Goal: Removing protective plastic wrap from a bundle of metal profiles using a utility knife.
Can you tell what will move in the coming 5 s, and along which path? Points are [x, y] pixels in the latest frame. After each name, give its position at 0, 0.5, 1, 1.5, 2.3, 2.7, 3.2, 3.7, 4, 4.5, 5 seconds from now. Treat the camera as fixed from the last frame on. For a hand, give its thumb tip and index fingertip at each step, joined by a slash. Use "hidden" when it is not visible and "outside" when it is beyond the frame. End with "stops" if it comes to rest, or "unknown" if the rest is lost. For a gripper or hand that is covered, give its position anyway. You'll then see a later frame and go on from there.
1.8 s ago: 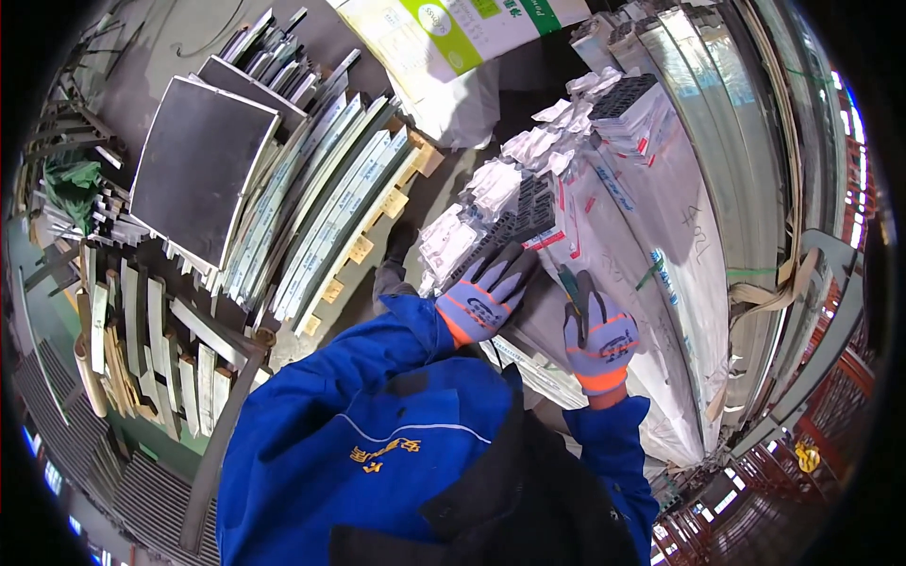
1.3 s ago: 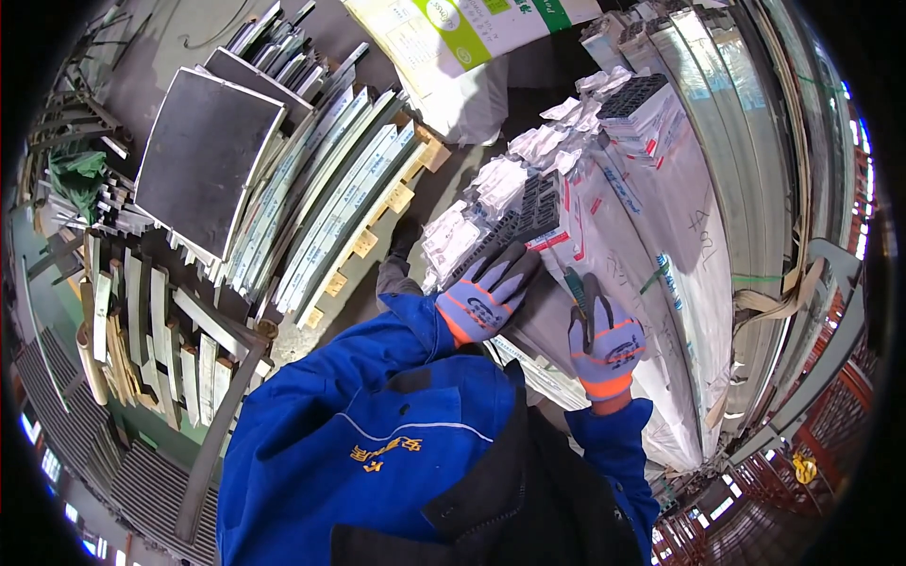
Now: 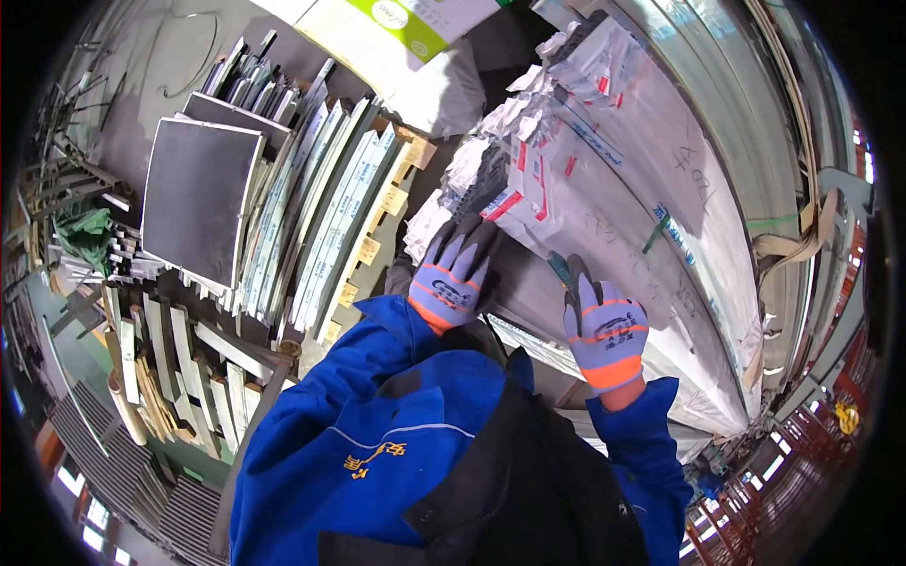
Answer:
green utility knife: [562, 270] [605, 298] [638, 334] [642, 359] [647, 261] [644, 269] [647, 272] [642, 288] [650, 286] stops
white protective plastic wrap: [587, 243] [587, 243] [587, 243] [587, 243] [596, 251] [592, 248] [584, 225] [588, 231] [590, 217] [598, 235] [581, 223]
left hand: [493, 282]/[495, 243] [492, 248]/[508, 213] [481, 229]/[495, 209] [474, 244]/[484, 214] [483, 226]/[505, 195] [510, 221]/[542, 192] [551, 141]/[546, 131] [574, 160]/[592, 162] [560, 138]/[587, 145] [512, 157]/[540, 143] [527, 139]/[538, 140]
right hand: [572, 307]/[580, 274] [610, 334]/[622, 305] [636, 358]/[649, 343] [639, 378]/[658, 356] [640, 273]/[656, 268] [637, 279]/[657, 270] [641, 280]/[657, 272] [635, 290]/[654, 281] [645, 286]/[659, 281] stops

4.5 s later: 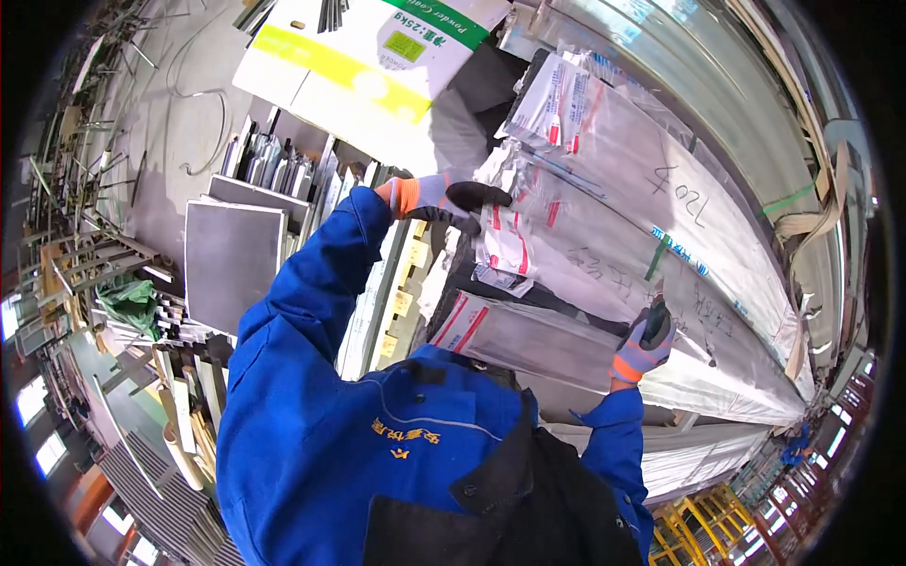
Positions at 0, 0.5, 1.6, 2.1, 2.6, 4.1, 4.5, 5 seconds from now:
white protective plastic wrap: [580, 280] [575, 262] [585, 268] [584, 275] stops
left hand: [483, 225]/[510, 203] [511, 191]/[522, 188] [472, 274]/[497, 249] [494, 278]/[504, 266] [466, 233]/[483, 213] [465, 284]/[492, 267] [456, 282]/[478, 271] [471, 264]/[486, 242]

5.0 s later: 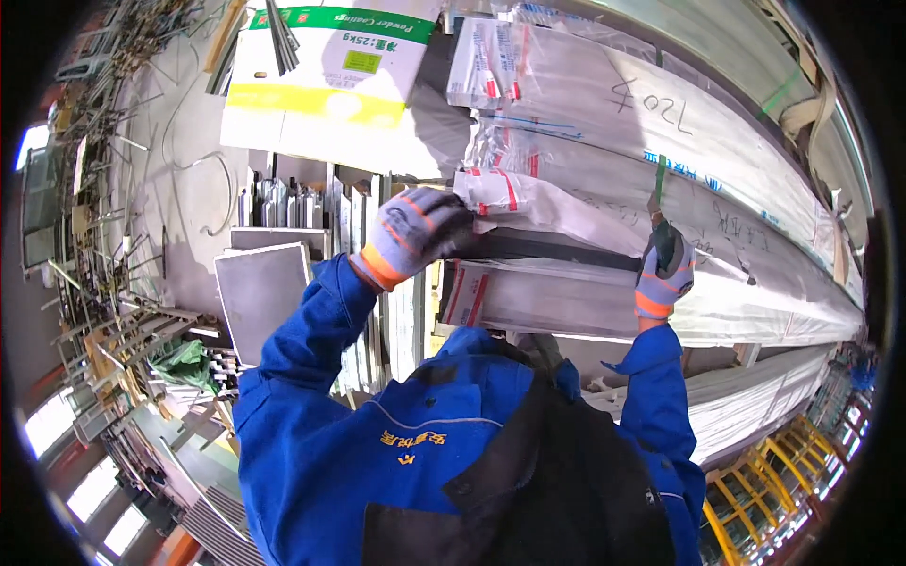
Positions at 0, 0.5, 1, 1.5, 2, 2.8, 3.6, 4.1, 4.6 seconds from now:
green utility knife: [661, 235] [666, 235] [668, 242] [659, 238] [669, 234] [678, 232] [537, 235] [550, 173] [542, 174]
white protective plastic wrap: [578, 219] [580, 216] [581, 209] [582, 210] [581, 201] [595, 203] [590, 174] [557, 203] [545, 204]
bundle of dark metal profiles: [545, 248] [545, 248] [545, 248] [545, 248] [545, 248] [545, 248] [509, 221] [515, 170] [512, 169]
left hand: [458, 237]/[465, 213] [458, 190]/[457, 183] [454, 136]/[455, 145] [428, 131]/[442, 145] [460, 129]/[471, 137] [430, 174]/[435, 183] [433, 183]/[439, 191] [419, 187]/[429, 190] [438, 201]/[449, 198]
right hand: [657, 243]/[672, 228] [660, 242]/[672, 229] [660, 247]/[675, 233] [655, 244]/[671, 230] [659, 240]/[676, 229] [666, 237]/[680, 225] [546, 248]/[553, 211] [549, 201]/[567, 164] [539, 204]/[567, 170]

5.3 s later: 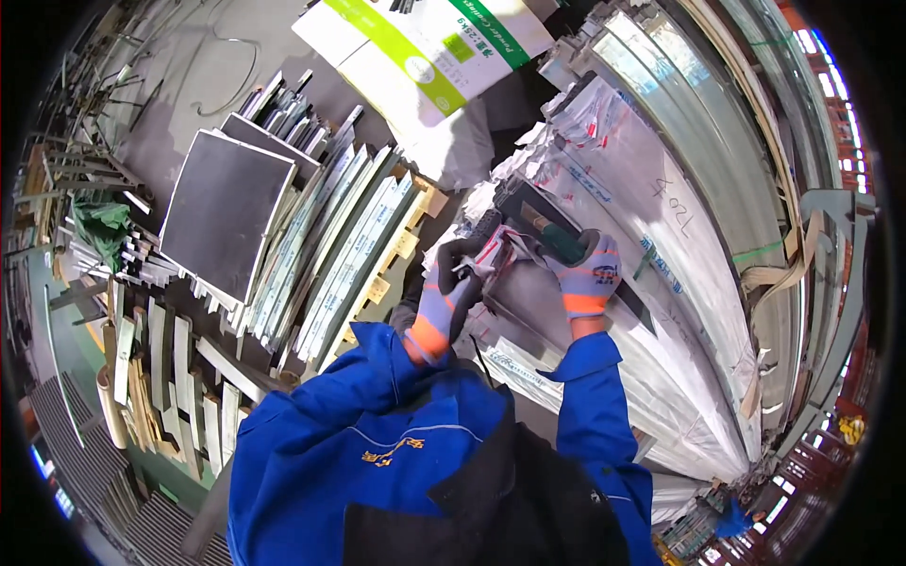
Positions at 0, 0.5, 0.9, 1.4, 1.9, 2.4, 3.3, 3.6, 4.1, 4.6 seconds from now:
green utility knife: [556, 238] [557, 235] [563, 234] [562, 261] [575, 335] [620, 383] [635, 402] [654, 349] stops
white protective plastic wrap: [531, 252] [540, 256] [545, 257] [541, 281] [597, 312] [630, 335] stops
bundle of dark metal profiles: [538, 216] [536, 216] [543, 217] [539, 227] [565, 253] stops
left hand: [483, 269]/[479, 251] [502, 232]/[488, 218] [510, 273]/[510, 255] [507, 296]/[517, 273] [509, 328]/[538, 301] [608, 354]/[628, 329] [621, 325]/[647, 302] stops
right hand: [549, 257]/[584, 240] [551, 259]/[586, 240] [557, 259]/[590, 237] [555, 278]/[586, 257] [570, 334]/[597, 330] [603, 386]/[611, 385] [629, 410]/[641, 399] [652, 365]/[664, 351] stops

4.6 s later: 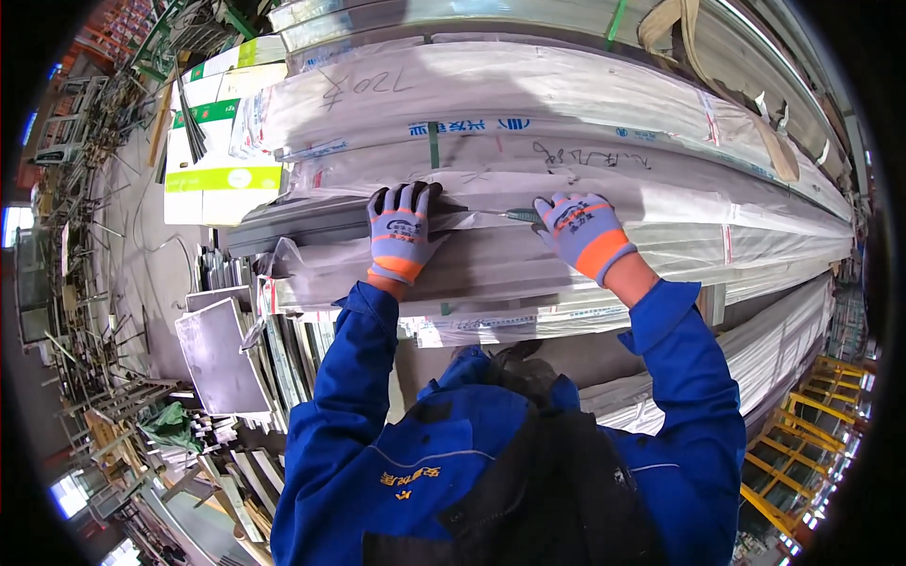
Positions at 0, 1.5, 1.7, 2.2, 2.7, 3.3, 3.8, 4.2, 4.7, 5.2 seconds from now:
green utility knife: [521, 215] [679, 216] [694, 219] [706, 218] [709, 212] [734, 215] [756, 218] [752, 220] [782, 220] [786, 221]
white protective plastic wrap: [495, 212] [495, 212] [495, 212] [495, 212] [627, 197] [645, 199] [676, 196] [710, 203] [702, 201] [698, 201]
left hand: [448, 231]/[434, 185] [620, 224]/[610, 178] [621, 225]/[607, 179] [652, 218]/[652, 176] [647, 192]/[623, 171] [645, 189]/[622, 172] [665, 180]/[660, 163] [724, 207]/[719, 183] [718, 197]/[710, 184] [706, 180]/[697, 173]
right hand: [545, 229]/[549, 206] [697, 223]/[693, 215] [713, 226]/[709, 217] [722, 225]/[718, 215] [722, 222]/[718, 209] [747, 223]/[746, 218] [765, 225]/[763, 220] [764, 228]/[762, 221] [789, 226]/[788, 222] [792, 229]/[791, 225]

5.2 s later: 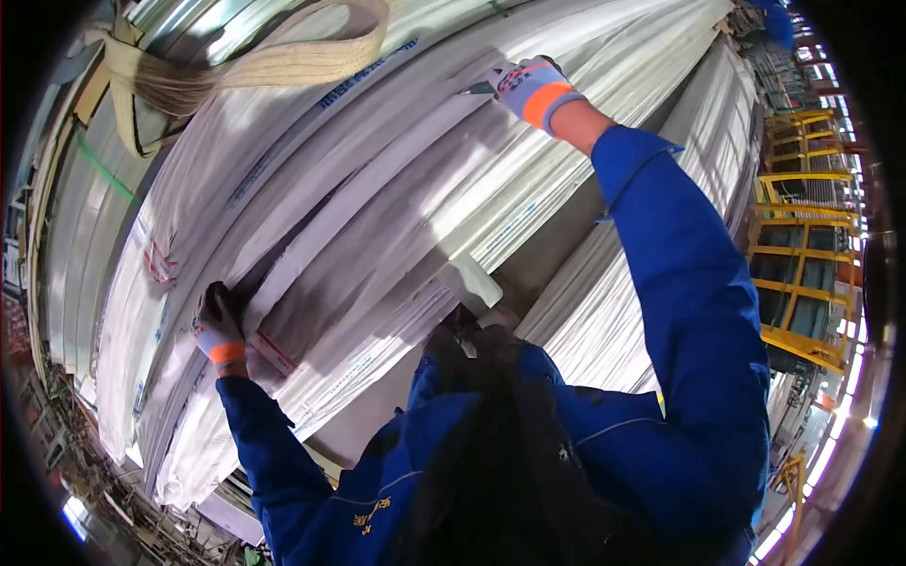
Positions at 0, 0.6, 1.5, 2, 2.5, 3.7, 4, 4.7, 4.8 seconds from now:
green utility knife: [483, 89] [476, 100] [587, 31] [581, 32] [589, 30] [650, 4] [659, 5] [662, 2] [670, 1]
white protective plastic wrap: [375, 170] [416, 127] stops
left hand: [217, 293]/[215, 286] [250, 285]/[233, 265] [388, 135]/[373, 124] [392, 130]/[369, 122] [372, 142]/[355, 136] [571, 9]/[559, 11] [564, 11]/[551, 9] [644, 0]/outside outside
right hand: [508, 89]/[505, 83] [497, 100]/[497, 94] [599, 29]/[592, 25] [597, 33]/[590, 30] [603, 28]/[595, 26] [659, 5]/[654, 3] [668, 6]/[664, 6] [672, 7]/[666, 2] [677, 4]/[672, 0]

